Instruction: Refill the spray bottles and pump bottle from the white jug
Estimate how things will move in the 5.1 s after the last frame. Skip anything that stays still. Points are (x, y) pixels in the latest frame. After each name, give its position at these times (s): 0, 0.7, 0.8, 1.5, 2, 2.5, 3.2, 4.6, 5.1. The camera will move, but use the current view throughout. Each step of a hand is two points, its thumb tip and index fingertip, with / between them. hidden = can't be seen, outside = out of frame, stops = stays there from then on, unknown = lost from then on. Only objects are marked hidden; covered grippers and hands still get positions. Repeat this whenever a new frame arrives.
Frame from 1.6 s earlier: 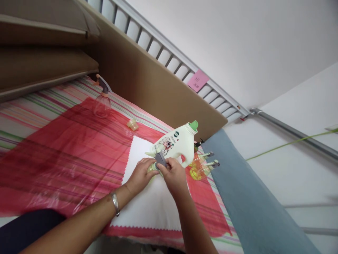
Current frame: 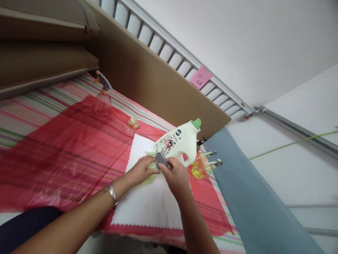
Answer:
yellow spray bottle: (154, 168) (153, 167) (153, 168) (151, 169) (151, 169) (151, 169) (154, 169) (210, 184) (210, 185)
right hand: (161, 164)/(163, 167) (160, 163)/(163, 167) (160, 164)/(163, 167) (160, 164)/(163, 168) (160, 164)/(163, 168) (160, 164)/(163, 168) (166, 165)/(167, 166) (222, 177)/(221, 175) (223, 176)/(223, 174)

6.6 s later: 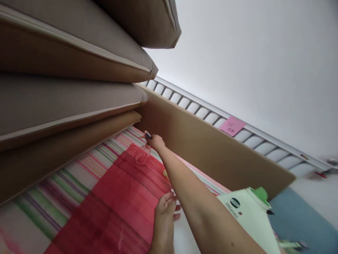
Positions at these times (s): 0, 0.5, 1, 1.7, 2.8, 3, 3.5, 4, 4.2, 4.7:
pink spray bottle: (143, 155) (191, 211) outside outside outside outside outside outside outside outside
grey spray head with pink nozzle: (148, 136) (216, 187) (235, 252) (228, 244) (228, 249) (229, 250) (229, 250) (228, 249) (227, 248) (229, 251)
left hand: (176, 196)/(174, 193) (190, 212)/(189, 209) outside outside outside outside outside outside outside outside
right hand: (147, 140)/(149, 139) (215, 194)/(212, 194) outside/(230, 252) (233, 250)/outside outside outside outside outside outside outside

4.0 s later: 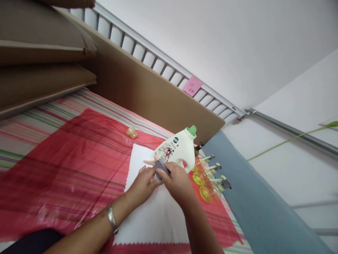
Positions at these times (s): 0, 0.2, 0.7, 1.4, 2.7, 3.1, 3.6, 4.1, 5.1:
pink spray bottle: (153, 181) (153, 180) (152, 182) (153, 183) (147, 185) (146, 185) (142, 186) (141, 186) (149, 188)
grey spray head with pink nozzle: (161, 167) (160, 166) (161, 167) (162, 167) (131, 147) (124, 146) (122, 153) (125, 155) (132, 167)
left hand: (163, 179)/(164, 175) (163, 179)/(161, 171) (163, 181)/(164, 175) (164, 180)/(164, 176) (142, 152)/(145, 150) (135, 150)/(140, 149) (135, 158)/(141, 156) (138, 158)/(145, 158) (154, 173)/(153, 166)
right hand: (159, 169)/(159, 173) (158, 168)/(159, 172) (159, 169)/(159, 174) (160, 169)/(160, 173) (145, 192)/(152, 171) (143, 192)/(150, 171) (140, 193)/(149, 172) (142, 191)/(150, 171) (189, 177)/(194, 169)

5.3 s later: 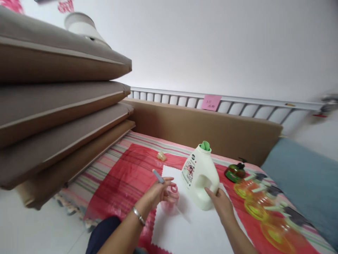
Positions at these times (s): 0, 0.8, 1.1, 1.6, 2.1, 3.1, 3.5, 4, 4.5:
pink spray bottle: (170, 198) (172, 203) (170, 205) stops
white jug with green spout: (201, 176) outside outside (242, 232) (251, 225) (249, 215) (249, 213) stops
right hand: (206, 186)/(211, 187) (279, 235)/(274, 229) (253, 232)/(254, 226) (233, 216)/(242, 211) (230, 208)/(237, 198) (228, 202)/(235, 193) (226, 200)/(233, 191) stops

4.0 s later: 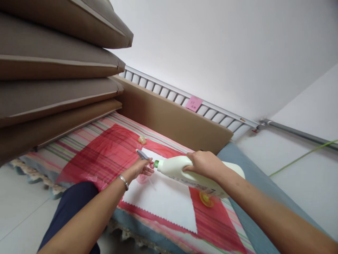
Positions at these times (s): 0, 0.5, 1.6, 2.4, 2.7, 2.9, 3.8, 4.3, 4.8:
white jug with green spout: (196, 176) (196, 175) (196, 173) (196, 171) (196, 170) (196, 169) (194, 165) (193, 159) (192, 160)
right hand: (185, 168)/(191, 163) (185, 168)/(190, 163) (184, 167)/(191, 162) (183, 165)/(189, 159) (182, 164)/(188, 158) (181, 164)/(188, 158) (180, 162)/(185, 156) (178, 161)/(182, 154) (177, 161)/(181, 155)

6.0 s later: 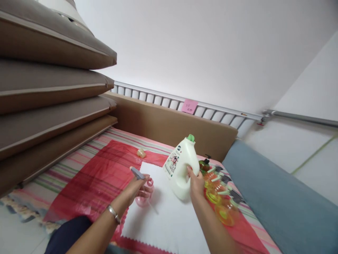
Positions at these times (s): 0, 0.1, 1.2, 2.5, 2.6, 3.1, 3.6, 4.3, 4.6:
grey spray head with pink nozzle: (138, 174) (137, 173) (133, 150) (151, 173) (149, 172) (145, 169) (146, 174) (145, 174) (144, 175)
white jug with green spout: (182, 168) (180, 162) (174, 159) stops
left hand: (149, 175)/(148, 176) (149, 174)/(148, 176) (147, 151)/(151, 153) (160, 178)/(158, 178) (159, 177)/(156, 178) (153, 170)/(154, 173) (156, 176)/(155, 179) stops
right hand: (190, 166)/(190, 168) (186, 162)/(187, 165) (203, 221)/(200, 217) (207, 231)/(202, 226) (203, 221)/(198, 217) (185, 220)/(180, 220) (180, 225)/(176, 225) (178, 227)/(174, 225) (175, 229)/(172, 227)

